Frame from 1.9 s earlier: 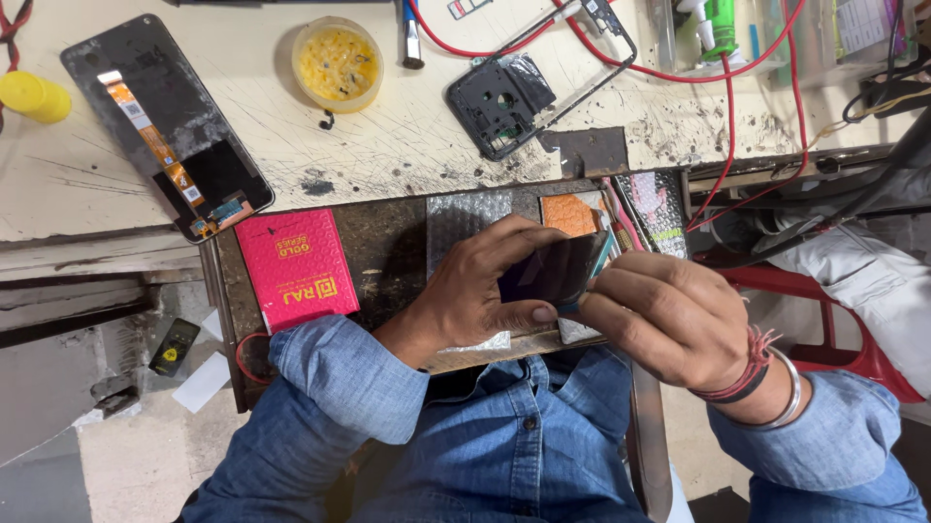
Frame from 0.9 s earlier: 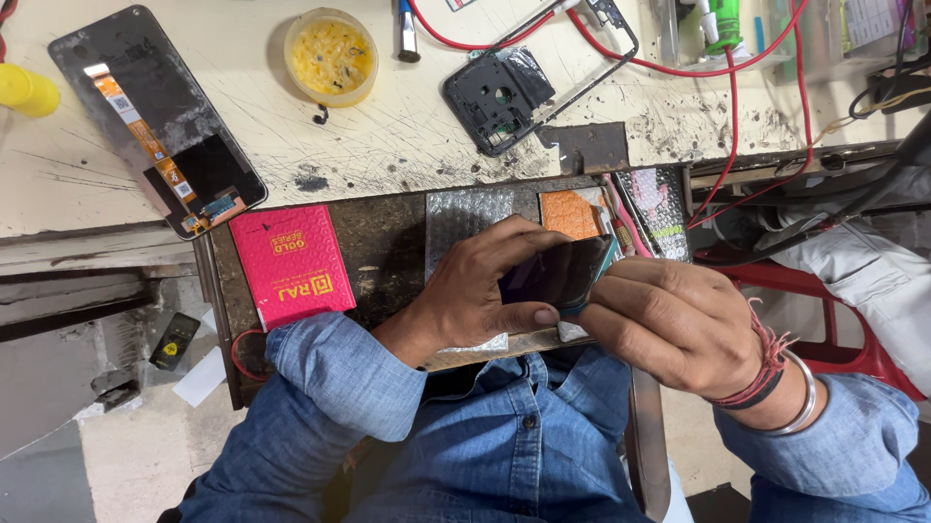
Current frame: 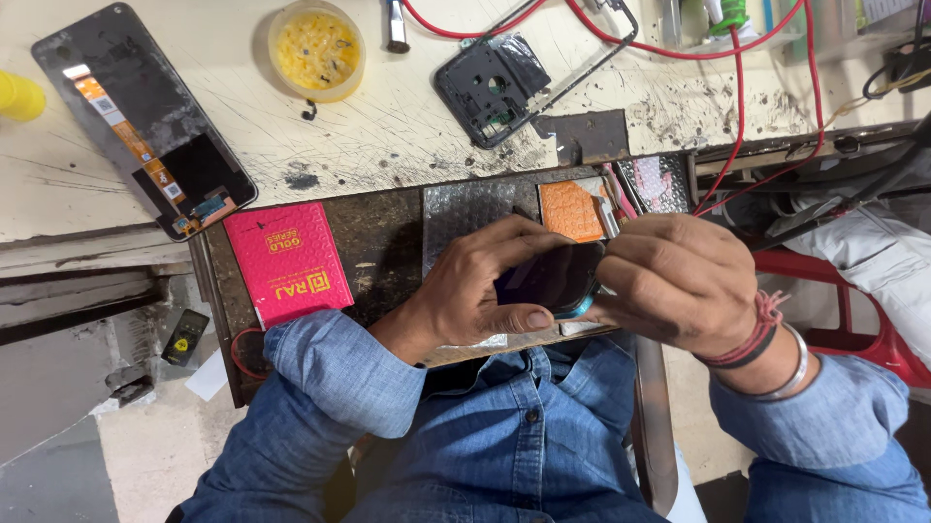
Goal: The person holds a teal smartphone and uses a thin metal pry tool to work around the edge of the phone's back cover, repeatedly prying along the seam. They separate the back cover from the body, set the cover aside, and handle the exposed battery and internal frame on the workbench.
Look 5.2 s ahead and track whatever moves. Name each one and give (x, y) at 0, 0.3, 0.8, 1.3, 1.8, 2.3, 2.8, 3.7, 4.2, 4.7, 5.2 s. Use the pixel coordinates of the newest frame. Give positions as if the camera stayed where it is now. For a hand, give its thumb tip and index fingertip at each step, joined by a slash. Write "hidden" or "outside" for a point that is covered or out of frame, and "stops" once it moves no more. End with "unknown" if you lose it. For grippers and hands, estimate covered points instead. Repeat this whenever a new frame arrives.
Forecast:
teal smartphone: (553, 280) (551, 280) (551, 284) (545, 285) (537, 285) (534, 289) (528, 293) (518, 299) (480, 299) (476, 295) (474, 293)
left hand: (551, 331)/(561, 243) (548, 331)/(562, 247) (542, 336)/(560, 249) (528, 336)/(558, 251) (522, 337)/(550, 235) (517, 340)/(543, 234) (505, 339)/(536, 238) (491, 341)/(521, 242) (450, 276)/(468, 237) (443, 298)/(458, 238) (435, 313)/(462, 239)
right hand: (576, 295)/(605, 264) (567, 304)/(613, 255) (572, 303)/(617, 253) (563, 305)/(616, 247) (557, 316)/(611, 245) (551, 320)/(604, 253) (543, 326)/(593, 263) (527, 327)/(571, 268) (507, 329)/(560, 280) (509, 328)/(558, 279) (500, 317)/(540, 282)

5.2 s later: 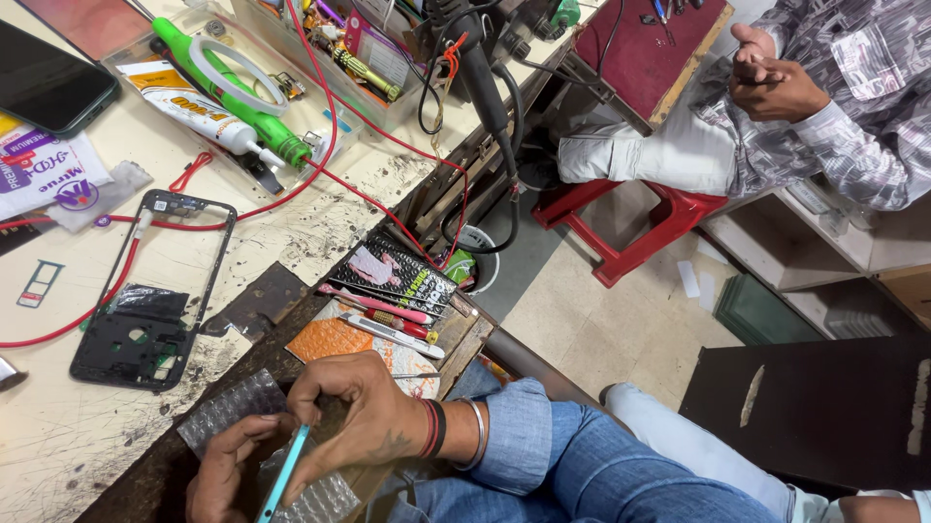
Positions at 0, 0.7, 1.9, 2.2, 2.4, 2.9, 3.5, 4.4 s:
teal smartphone: (284, 474) (287, 476) (237, 438) (270, 409) (274, 407) (280, 408) (279, 412) (210, 423)
left hand: (271, 516)/(265, 422) (281, 494)/(270, 423) (197, 519)/(222, 383) (309, 464)/(242, 374) (312, 462)/(243, 372) (311, 458)/(241, 371) (318, 460)/(237, 377) (266, 457)/(158, 418)
right hand: (296, 489)/(318, 424) (302, 495)/(326, 428) (314, 503)/(269, 405) (349, 473)/(297, 385) (350, 473)/(299, 387) (356, 465)/(303, 385) (362, 462)/(300, 392) (372, 462)/(363, 452)

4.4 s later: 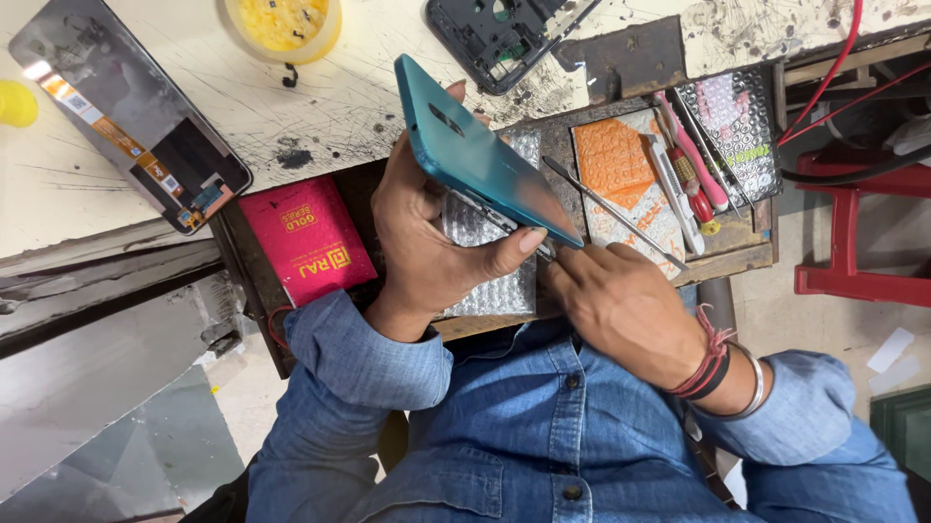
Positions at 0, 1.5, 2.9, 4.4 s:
teal smartphone: (483, 157) (467, 158) (588, 238) (602, 261)
left hand: (538, 234)/(467, 119) (522, 226)/(444, 102) (587, 305)/(585, 169) (592, 318)/(595, 188)
right hand: (570, 297)/(567, 283) (430, 26)/(416, 4) (582, 308)/(626, 157) (585, 321)/(625, 184)

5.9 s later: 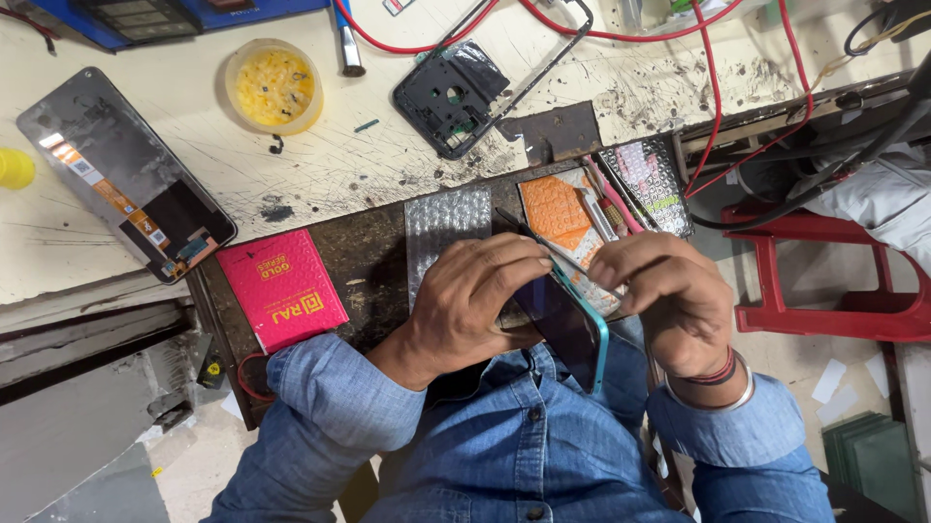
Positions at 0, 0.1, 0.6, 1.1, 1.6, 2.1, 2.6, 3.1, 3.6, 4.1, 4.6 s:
teal smartphone: (567, 320) (569, 320) (575, 326) (577, 331) (577, 339) (581, 348) (583, 352) (585, 353) (559, 316) (518, 248) (511, 238)
thin metal pry tool: (564, 257) (564, 257) (564, 257) (564, 257) (564, 257) (564, 257) (564, 257) (564, 257) (564, 257) (579, 268) (697, 229)
left hand: (550, 327)/(546, 263) (552, 328)/(549, 268) (541, 313)/(564, 287) (552, 337)/(564, 288) (558, 348)/(566, 290) (549, 348)/(564, 292) (550, 357)/(565, 294) (551, 355)/(563, 295) (561, 351)/(538, 256) (551, 301)/(488, 220) (548, 291)/(476, 190)
right hand: (671, 352)/(626, 306) (681, 356)/(638, 326) (653, 365)/(612, 342) (661, 365)/(616, 348) (677, 367)/(616, 354) (676, 375)/(611, 350) (677, 371)/(617, 355) (674, 363)/(619, 355) (641, 236)/(613, 239) (582, 277)/(593, 266) (679, 294)/(667, 256)

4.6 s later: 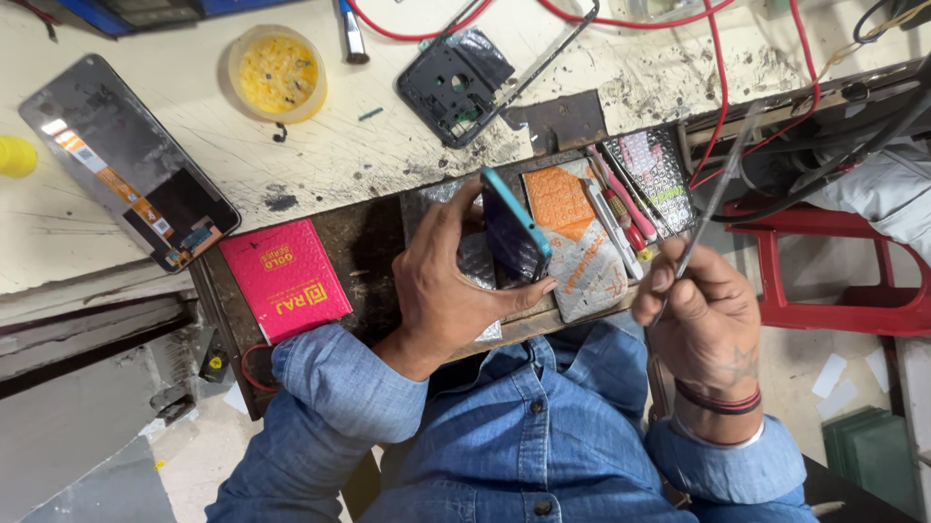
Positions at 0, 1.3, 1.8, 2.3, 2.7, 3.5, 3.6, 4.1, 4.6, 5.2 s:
teal smartphone: (514, 228) (472, 232) (471, 222) (470, 217) (465, 211) (470, 208) (471, 215) (482, 226) (466, 214) (466, 226)
thin metal pry tool: (704, 218) (526, 349) (520, 339) (510, 330) (501, 322) (535, 346) (542, 355) (596, 375) (527, 358) (563, 407)
left hand: (552, 282)/(479, 179) (525, 255)/(437, 192) (526, 259)/(434, 189) (513, 253)/(435, 189) (506, 240)/(437, 189) (506, 246)/(438, 181) (512, 250)/(438, 181) (532, 259)/(461, 175) (507, 234)/(440, 162) (516, 244)/(443, 173)
right hand: (684, 286)/(672, 247) (500, 305)/(483, 308) (487, 280)/(473, 284) (484, 272)/(463, 273) (481, 264)/(456, 257) (506, 275)/(485, 273) (512, 280)/(485, 275) (520, 287)/(505, 295) (479, 285)/(472, 261) (510, 286)/(489, 275)

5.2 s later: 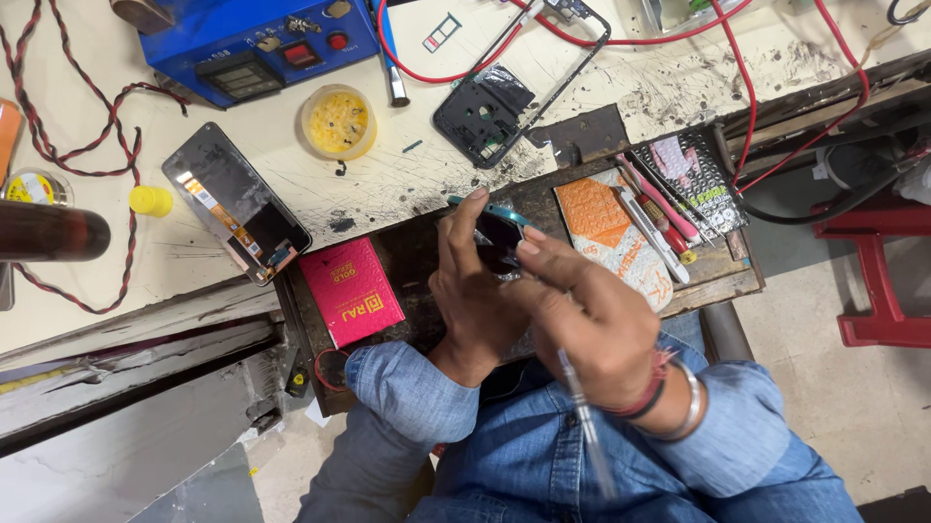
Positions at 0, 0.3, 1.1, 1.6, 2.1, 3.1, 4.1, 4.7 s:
teal smartphone: (498, 237) (489, 226) (491, 228) (493, 212) (495, 225) (509, 248) (483, 243) (476, 240)
thin metal pry tool: (573, 385) (533, 369) (570, 349) (505, 338) (573, 334) (698, 302) (541, 369) (521, 363)
left hand: (547, 251)/(475, 191) (530, 244)/(468, 186) (543, 248)/(471, 180) (512, 228)/(473, 173) (550, 253)/(471, 177) (567, 266)/(474, 201) (523, 251)/(446, 206) (500, 263)/(440, 203)
right hand: (538, 288)/(516, 277) (503, 284)/(497, 262) (529, 261)/(506, 251) (504, 256)/(502, 236) (535, 266)/(516, 254) (601, 273)/(619, 267) (487, 281)/(497, 282) (485, 274)/(490, 284)

